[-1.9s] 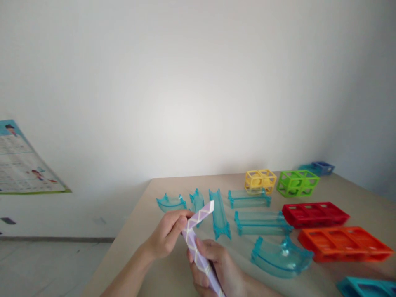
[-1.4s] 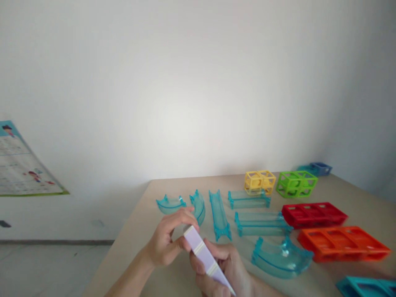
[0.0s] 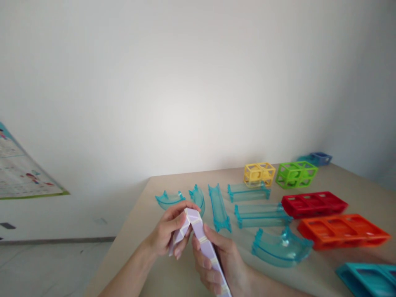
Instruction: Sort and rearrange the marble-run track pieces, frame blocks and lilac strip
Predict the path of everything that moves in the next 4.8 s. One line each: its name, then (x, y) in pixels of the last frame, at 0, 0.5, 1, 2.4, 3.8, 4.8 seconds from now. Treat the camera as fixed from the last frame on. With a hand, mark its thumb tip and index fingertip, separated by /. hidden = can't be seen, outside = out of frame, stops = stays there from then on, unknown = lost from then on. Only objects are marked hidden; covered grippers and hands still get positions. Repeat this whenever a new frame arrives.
lilac and white twist snake puzzle strip: (203, 243) (204, 242) (203, 246) (193, 243) (205, 255) (201, 251)
left hand: (185, 213)/(198, 210) (189, 212)/(197, 209) (184, 218)/(199, 217) (191, 217)/(183, 236) (192, 253)/(202, 224) unknown
right hand: (204, 223)/(196, 246) (206, 220)/(194, 241) (201, 224)/(194, 251) (190, 245)/(183, 259) (198, 229)/(190, 257) (204, 225)/(186, 251)

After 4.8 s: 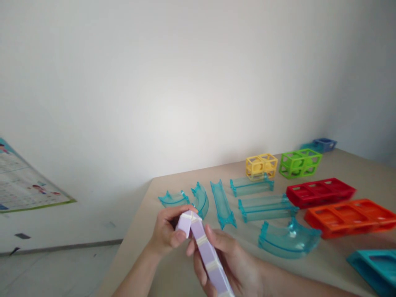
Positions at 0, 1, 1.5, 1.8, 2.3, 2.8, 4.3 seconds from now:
lilac and white twist snake puzzle strip: (205, 249) (205, 242) (199, 256) (197, 231) (195, 244) (194, 238) (199, 231)
right hand: (207, 223)/(191, 250) (202, 224)/(192, 244) (206, 240)/(200, 277) (201, 239)/(192, 251) (205, 237)/(200, 279) (193, 266)/(202, 274) (207, 232)/(191, 246)

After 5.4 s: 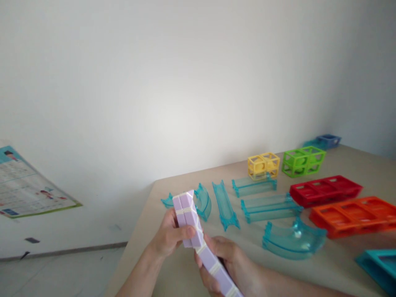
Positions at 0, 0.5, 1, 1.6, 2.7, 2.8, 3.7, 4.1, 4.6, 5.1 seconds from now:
lilac and white twist snake puzzle strip: (199, 243) (193, 248) (210, 233) (203, 230) (200, 226) (200, 226) (192, 240) (192, 238) (188, 242) (195, 235)
left hand: (195, 231)/(197, 228) (190, 231)/(192, 224) (185, 211)/(188, 203) (187, 225)/(186, 222) (198, 220)/(201, 213) (199, 220)/(203, 214) (201, 223)/(202, 219) (202, 221)/(201, 222) (192, 225)/(200, 232) (192, 215)/(202, 225)
right hand: (203, 232)/(197, 264) (194, 274)/(192, 280) (216, 248)/(217, 265) (206, 222)/(200, 243) (205, 219)/(197, 242) (204, 221)/(200, 244) (200, 232)/(205, 249) (202, 232)/(214, 250) (199, 237)/(201, 261) (208, 221)/(201, 255)

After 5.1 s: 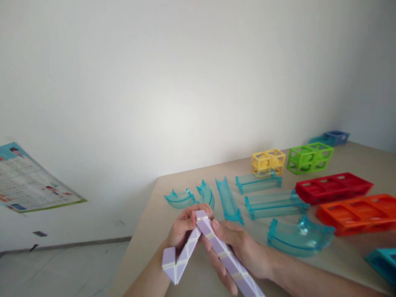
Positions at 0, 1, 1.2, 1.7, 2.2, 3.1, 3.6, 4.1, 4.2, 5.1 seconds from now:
lilac and white twist snake puzzle strip: (199, 231) (194, 240) (192, 238) (205, 246) (200, 217) (197, 219) (195, 214) (194, 215) (193, 217) (196, 212)
left hand: (196, 211)/(207, 221) (208, 217)/(204, 228) (207, 216)/(203, 223) (205, 209)/(200, 214) (194, 199)/(191, 190) (202, 210)/(200, 201) (201, 204)/(198, 197) (203, 207)/(202, 201) (205, 210)/(203, 205) (192, 202)/(192, 198)
right hand: (213, 217)/(206, 251) (201, 229)/(215, 250) (203, 230)/(210, 248) (205, 222)/(209, 241) (205, 224)/(207, 239) (203, 229)/(209, 250) (204, 224)/(209, 238) (206, 224)/(213, 244) (206, 228)/(213, 248) (208, 224)/(205, 240)

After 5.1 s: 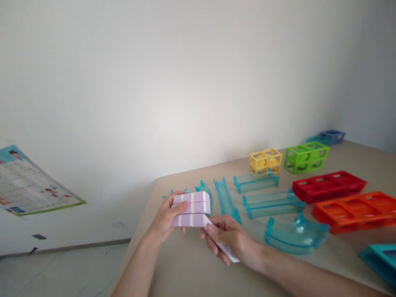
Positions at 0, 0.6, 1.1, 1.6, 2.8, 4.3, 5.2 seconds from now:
lilac and white twist snake puzzle strip: (194, 212) (194, 211) (192, 209) (201, 214) (196, 254) (200, 236) (198, 217)
left hand: (190, 202)/(190, 198) (194, 223)/(203, 208) (194, 221)/(201, 217) (207, 225)/(205, 211) (200, 221)/(208, 214) (196, 214)/(205, 207) (193, 241)/(190, 185)
right hand: (206, 223)/(203, 239) (205, 230)/(210, 243) (205, 223)/(213, 241) (217, 203)/(214, 239) (206, 219)/(207, 230) (206, 214)/(209, 233) (212, 238)/(209, 245)

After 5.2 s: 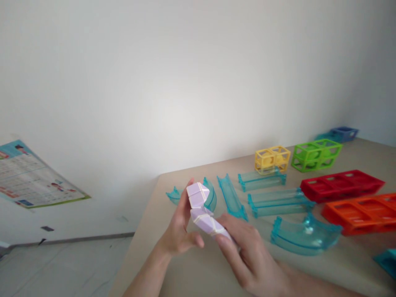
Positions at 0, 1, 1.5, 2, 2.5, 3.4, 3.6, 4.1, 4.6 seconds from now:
lilac and white twist snake puzzle strip: (203, 214) (202, 228) (193, 226) (204, 199) (198, 201) (194, 203) (195, 209) (196, 208) (195, 205)
left hand: (198, 240)/(194, 182) (194, 194)/(225, 213) (185, 193)/(217, 226) (192, 198)/(196, 199) (199, 197)/(197, 193) (201, 206)/(197, 203) stops
right hand: (218, 237)/(214, 244) (218, 208)/(209, 200) (217, 212)/(217, 195) (226, 197)/(214, 200) (216, 214)/(214, 219) (216, 207)/(218, 225) (216, 207)/(223, 226) (215, 201)/(224, 219) (216, 208)/(222, 217)

